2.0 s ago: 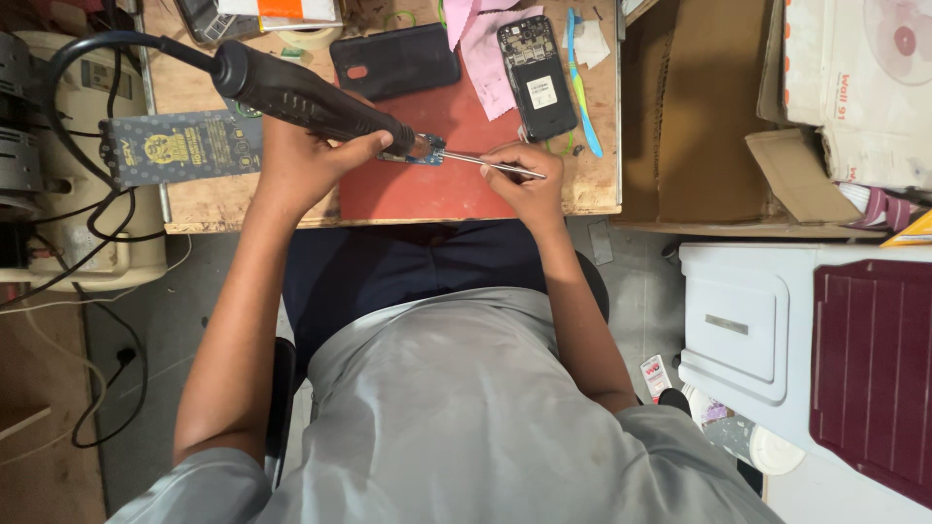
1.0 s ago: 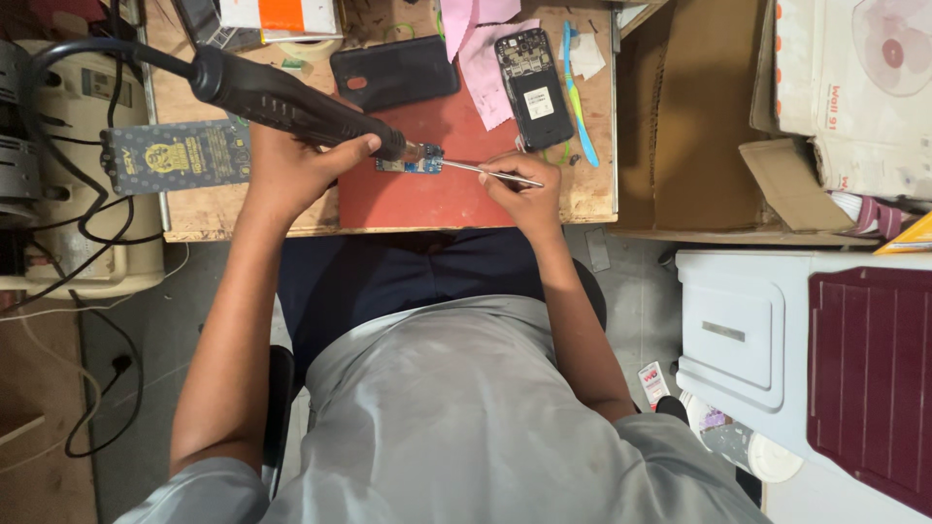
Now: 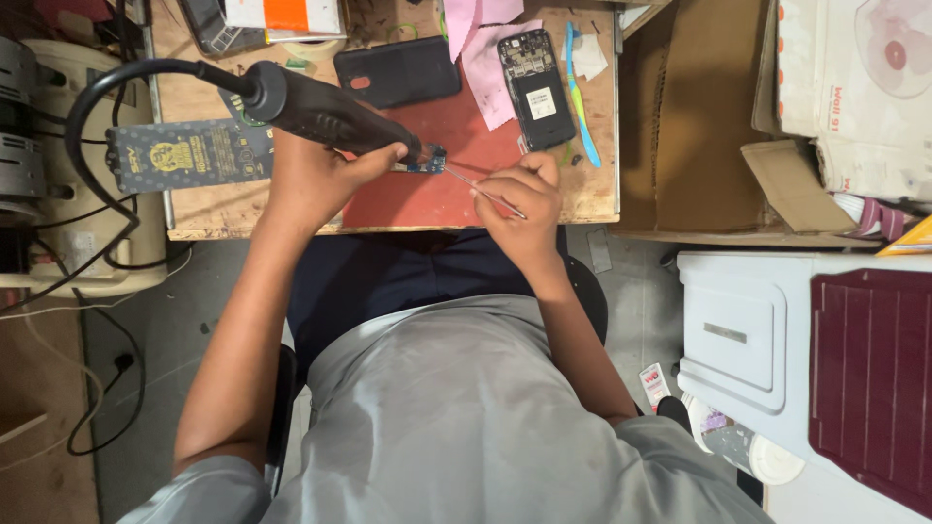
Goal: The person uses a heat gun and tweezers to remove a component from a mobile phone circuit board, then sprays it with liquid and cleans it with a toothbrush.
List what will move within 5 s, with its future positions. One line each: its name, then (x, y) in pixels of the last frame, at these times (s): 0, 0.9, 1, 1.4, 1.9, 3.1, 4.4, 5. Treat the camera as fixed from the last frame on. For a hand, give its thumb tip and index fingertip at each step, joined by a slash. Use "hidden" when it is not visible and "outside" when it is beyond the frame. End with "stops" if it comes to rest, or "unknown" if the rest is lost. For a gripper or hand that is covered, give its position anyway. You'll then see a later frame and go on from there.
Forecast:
black heat gun: (332, 119) (289, 102) (297, 107) (327, 121) (318, 120) stops
left hand: (398, 150)/(379, 126) (363, 138)/(348, 120) (369, 138)/(352, 117) (391, 150)/(376, 132) (382, 147)/(369, 131) stops

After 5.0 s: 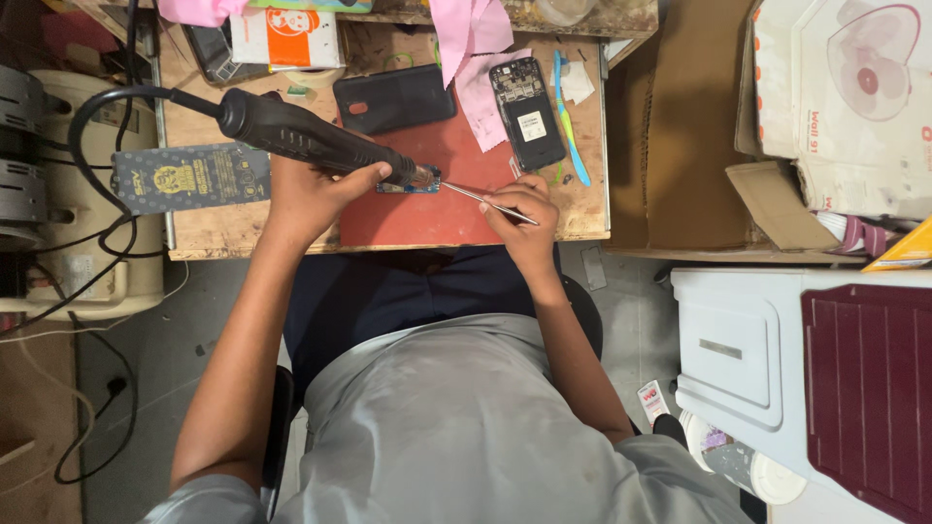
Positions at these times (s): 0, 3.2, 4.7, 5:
left hand: (383, 169)/(373, 153) (372, 166)/(345, 134) (383, 168)/(367, 152) (384, 169)/(368, 151)
right hand: (483, 205)/(488, 200) outside (482, 194)/(486, 192) (478, 196)/(481, 190)

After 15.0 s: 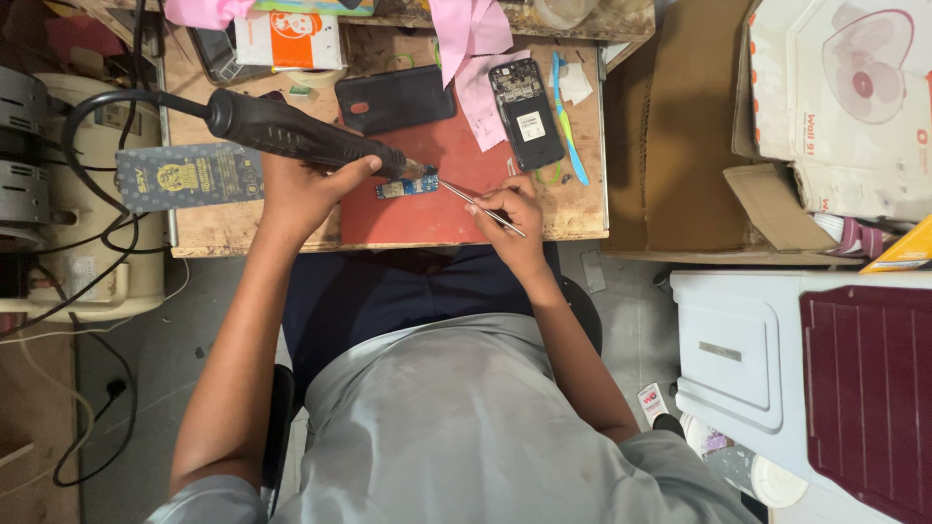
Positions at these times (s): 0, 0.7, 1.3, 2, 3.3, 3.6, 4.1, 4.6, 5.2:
metal tweezers: (484, 208) (482, 206) (482, 206) (483, 208) (481, 206) (481, 206) (480, 207) (482, 209) (522, 227)
right hand: (470, 208)/(478, 205) (470, 208)/(478, 205) (469, 208)/(477, 205) (469, 209)/(478, 204) (469, 208)/(477, 204) (470, 209)/(476, 205) (471, 210)/(477, 206) (471, 210)/(477, 206) (515, 235)/(527, 229)

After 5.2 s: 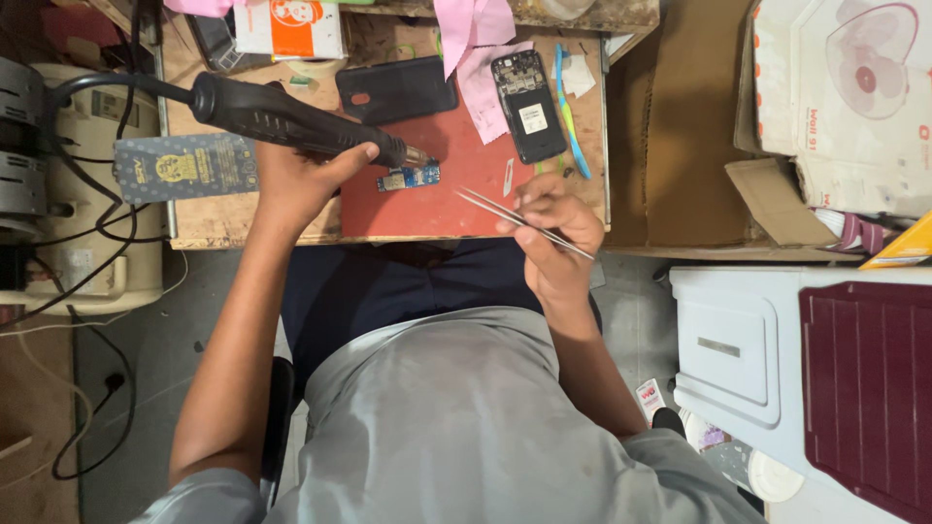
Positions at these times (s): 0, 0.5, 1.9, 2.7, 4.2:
black heat gun: (297, 124) (293, 121) (273, 118) (260, 116) (244, 112)
metal tweezers: (526, 223) (504, 198) (459, 202) (469, 214) (461, 210)
left hand: (370, 150)/(358, 134) (367, 149)/(355, 134) (350, 142)/(331, 125) (340, 146)/(328, 127) (324, 146)/(309, 130)
right hand: (519, 231)/(531, 225) (494, 201)/(503, 195) (448, 197)/(452, 190) (459, 211)/(465, 203) (453, 207)/(456, 199)

